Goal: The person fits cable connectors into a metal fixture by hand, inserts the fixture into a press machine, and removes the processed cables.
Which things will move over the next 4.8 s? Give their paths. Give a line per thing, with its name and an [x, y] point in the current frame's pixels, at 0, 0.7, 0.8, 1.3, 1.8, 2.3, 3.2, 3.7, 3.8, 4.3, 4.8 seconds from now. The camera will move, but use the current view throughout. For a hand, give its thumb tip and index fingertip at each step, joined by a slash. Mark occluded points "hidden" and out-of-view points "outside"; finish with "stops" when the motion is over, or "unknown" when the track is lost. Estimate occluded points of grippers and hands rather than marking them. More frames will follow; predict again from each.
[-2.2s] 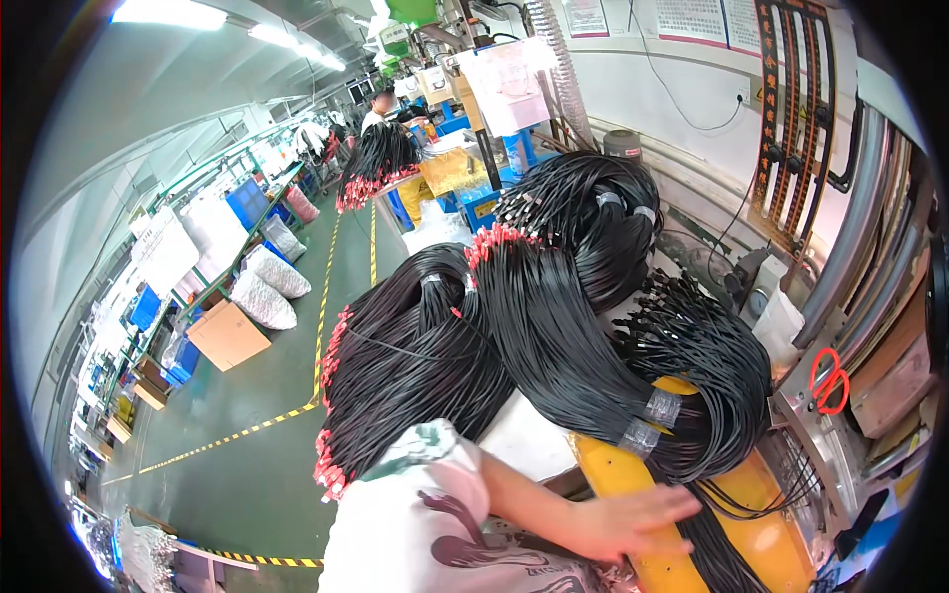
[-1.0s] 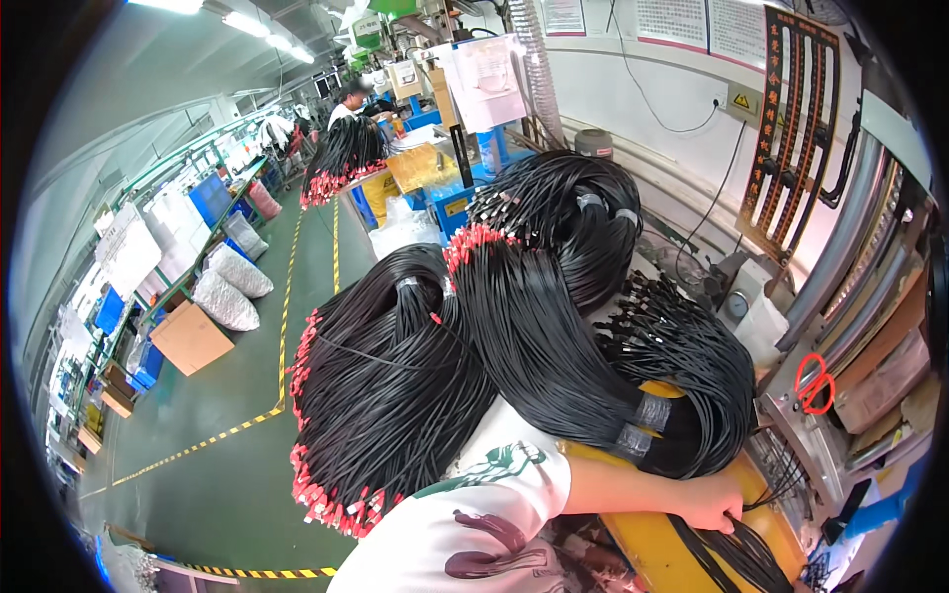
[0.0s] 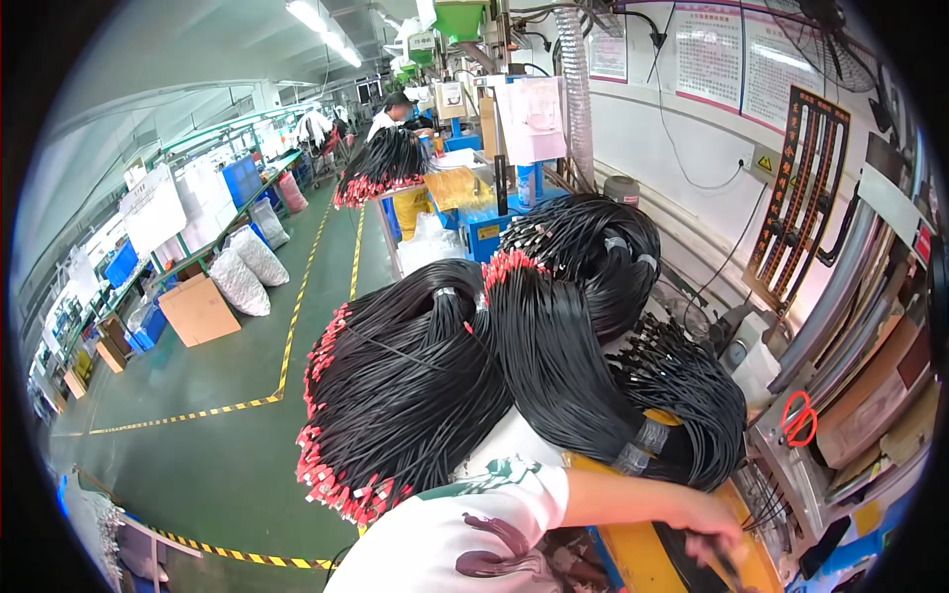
metal bar fixture: hidden hidden hidden [793, 527] [778, 521] [771, 528] [763, 538] [749, 530] [758, 547] [743, 578] [743, 578]
small bunch of black cables with red plugs: [724, 563] [719, 557] [722, 563] [725, 570] [717, 577] [719, 571] [719, 573] [695, 569] [703, 577] [681, 568] [681, 568]
left hand: [728, 564]/[721, 569] [750, 540]/[752, 541] [747, 538]/[750, 541] [744, 555]/[747, 558] [741, 559]/[742, 562] [739, 552]/[739, 556] [747, 529]/[730, 548] [752, 521]/[734, 544] [756, 534]/[739, 554] [773, 509]/[772, 513] [797, 492]/[790, 503]
right hand: outside/[749, 591] [772, 546]/[783, 534] [768, 541]/[786, 530] [779, 568]/[772, 559] [760, 560]/[771, 543] [749, 561]/[771, 545] [748, 568]/[758, 557] [743, 564]/[749, 556] [749, 572]/[750, 564] [767, 554]/[767, 551] [813, 490]/[812, 490]

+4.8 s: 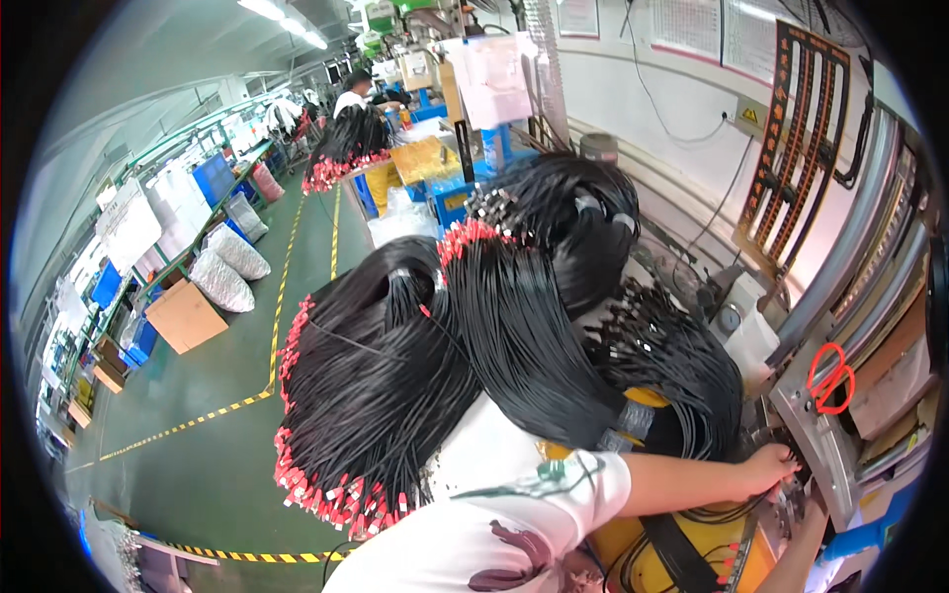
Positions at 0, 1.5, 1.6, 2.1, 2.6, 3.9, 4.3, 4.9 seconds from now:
metal bar fixture: [741, 554] [792, 498] hidden hidden hidden hidden hidden hidden
small bunch of black cables with red plugs: [667, 551] [770, 488] [767, 487] [728, 521] [740, 513] stops
left hand: [796, 470]/[788, 481] [795, 514]/[781, 511] [791, 506]/[778, 502] [791, 469]/[793, 431] [688, 564]/[720, 532] [581, 514]/[635, 506] [603, 539]/[654, 542] [682, 549]/[698, 536]
right hand: [813, 461]/[811, 460] [809, 472]/[816, 467] [814, 467]/[823, 459] [806, 459]/[812, 452] [772, 514]/[780, 511] outside unknown

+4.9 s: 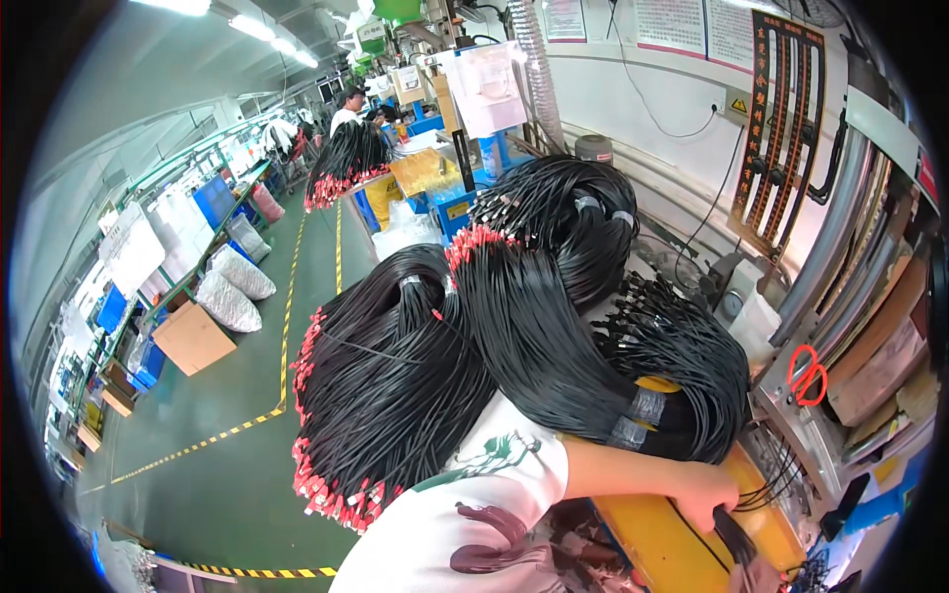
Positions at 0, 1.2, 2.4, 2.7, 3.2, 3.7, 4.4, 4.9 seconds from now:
metal bar fixture: hidden hidden [800, 503] [799, 484] [785, 478] [783, 498] [766, 496] [778, 502]
small bunch of black cables with red plugs: [733, 534] [682, 591] [697, 547] [693, 559] stops
left hand: [697, 533]/[713, 519] [733, 569]/[720, 582] [754, 505]/[759, 509] [749, 520]/[753, 524] [747, 524]/[748, 527] [757, 507]/[752, 519] [753, 514]/[742, 527] [758, 498]/[755, 512]
right hand: [738, 569]/[756, 553] [756, 566]/[764, 555] [779, 547]/[784, 531] [790, 517]/[788, 501] [773, 522]/[774, 508] [761, 528]/[771, 516] stops

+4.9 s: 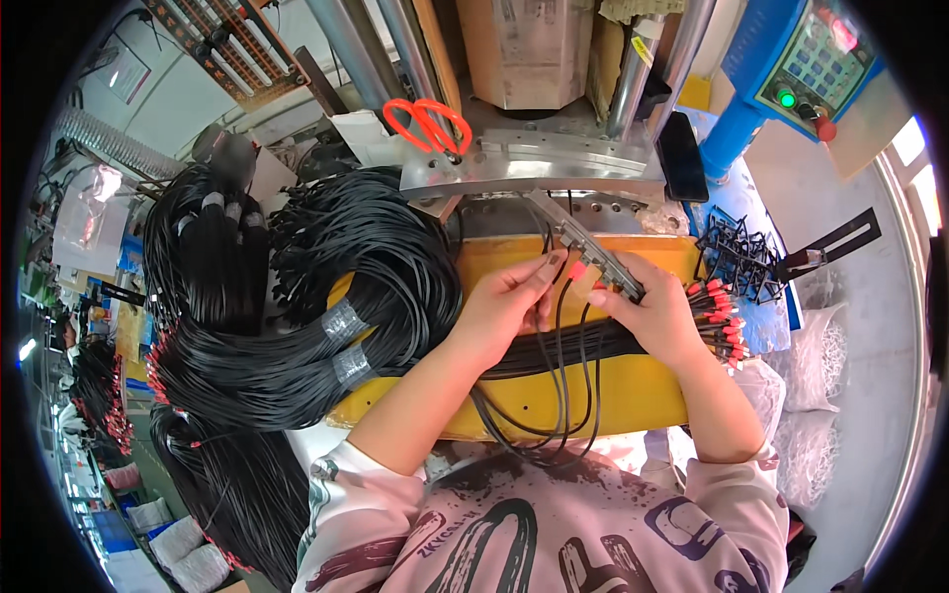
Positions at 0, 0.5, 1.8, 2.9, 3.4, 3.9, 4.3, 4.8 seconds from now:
metal bar fixture: [584, 245] [613, 263] [632, 293] [613, 264] hidden hidden hidden hidden
small bunch of black cables with red plugs: [549, 237] [549, 237] [554, 218] hidden hidden hidden hidden hidden
small bunch of black cables with red plugs: [571, 371] [592, 378] [588, 377] [598, 338] [564, 264] [559, 269] [541, 281] [504, 307]
left hand: [557, 264]/[574, 274] [557, 240]/[565, 248] [582, 199]/[585, 194] [629, 382]/[619, 365] [580, 198]/[563, 201] [553, 187]/[513, 149] [608, 365]/[609, 318] [449, 415]/[469, 366]
right hand: [598, 291]/[603, 265] [634, 291]/[633, 289] [621, 165]/[622, 150] [664, 291]/[667, 284] [589, 137]/[594, 120] [575, 141]/[581, 129] [575, 189]/[587, 182] [644, 386]/[651, 394]

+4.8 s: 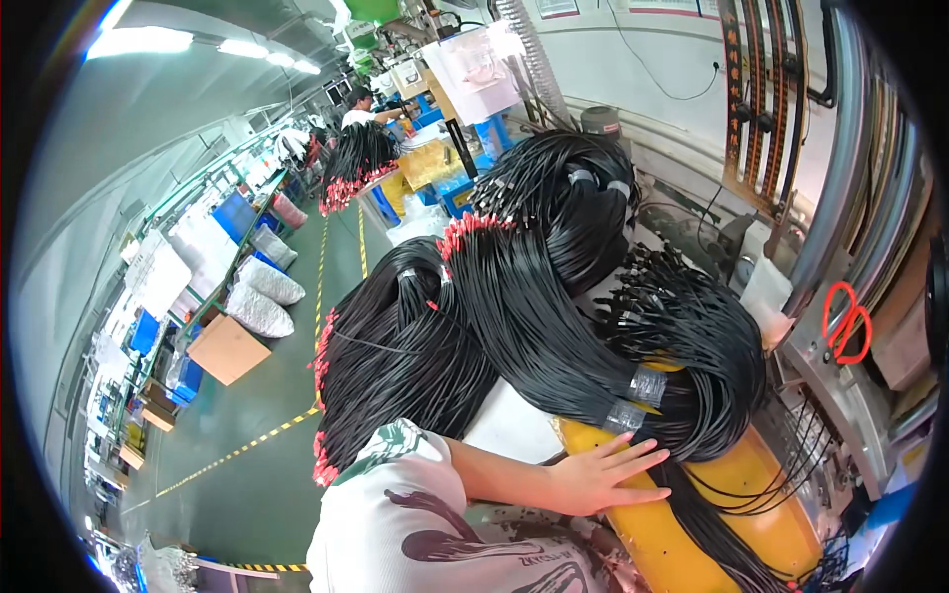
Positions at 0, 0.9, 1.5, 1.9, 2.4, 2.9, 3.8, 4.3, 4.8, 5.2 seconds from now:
metal bar fixture: hidden hidden hidden hidden hidden hidden [834, 475] [801, 476] [799, 476] [803, 494]
small bunch of black cables with red plugs: hidden hidden hidden [758, 530] [720, 572] [713, 537] [704, 558] [697, 553] [688, 550] [688, 548]
left hand: [610, 499]/[668, 491] [735, 581]/[752, 564] [712, 535]/[723, 527] [730, 520]/[734, 512] [741, 556]/[729, 564] [764, 528]/[766, 528] [767, 532]/[764, 533] [752, 533]/[755, 532] [751, 530]/[752, 532] [757, 522]/[758, 524]
right hand: outside outside/[725, 580] [780, 571]/[794, 564] [737, 571]/[759, 559] [762, 562]/[778, 547] [789, 506]/[792, 489] [797, 537]/[820, 511] [790, 525]/[794, 505] [787, 525]/[792, 503] [779, 526]/[799, 505]

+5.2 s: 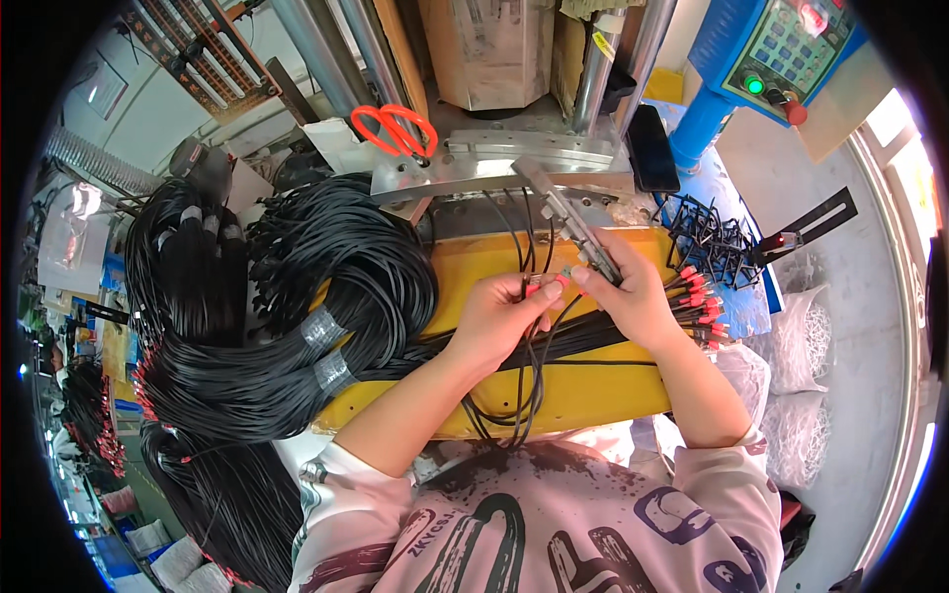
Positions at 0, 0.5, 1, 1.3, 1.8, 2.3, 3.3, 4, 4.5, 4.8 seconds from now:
metal bar fixture: [568, 221] [569, 230] [545, 243] [565, 218] [590, 245] [611, 267] [550, 251] [599, 284] stops
small bunch of black cables with red plugs: [526, 245] [526, 245] [526, 245] [526, 245] [526, 245] [526, 245] [526, 245] [517, 243] [516, 203] [533, 273]
small bunch of black cables with red plugs: [531, 371] [545, 368] [543, 367] [553, 372] [564, 368] [594, 365] [551, 364] [551, 379] stops
left hand: [555, 287]/[562, 284] [544, 275]/[555, 278] [512, 261]/[527, 274] [462, 291]/[460, 278] [550, 306]/[546, 306] [624, 254]/[621, 258] [525, 276]/[525, 262] [526, 221]/[538, 228] [518, 157]/[530, 166] [543, 256]/[554, 268]
right hand: [582, 266]/[579, 231] [575, 282]/[578, 251] [576, 283]/[575, 263] [597, 261]/[580, 251] [610, 269]/[601, 270] [636, 289]/[618, 261] [577, 291]/[579, 263] [585, 178]/[592, 183] [588, 119]/[576, 127] [587, 178]/[594, 170]

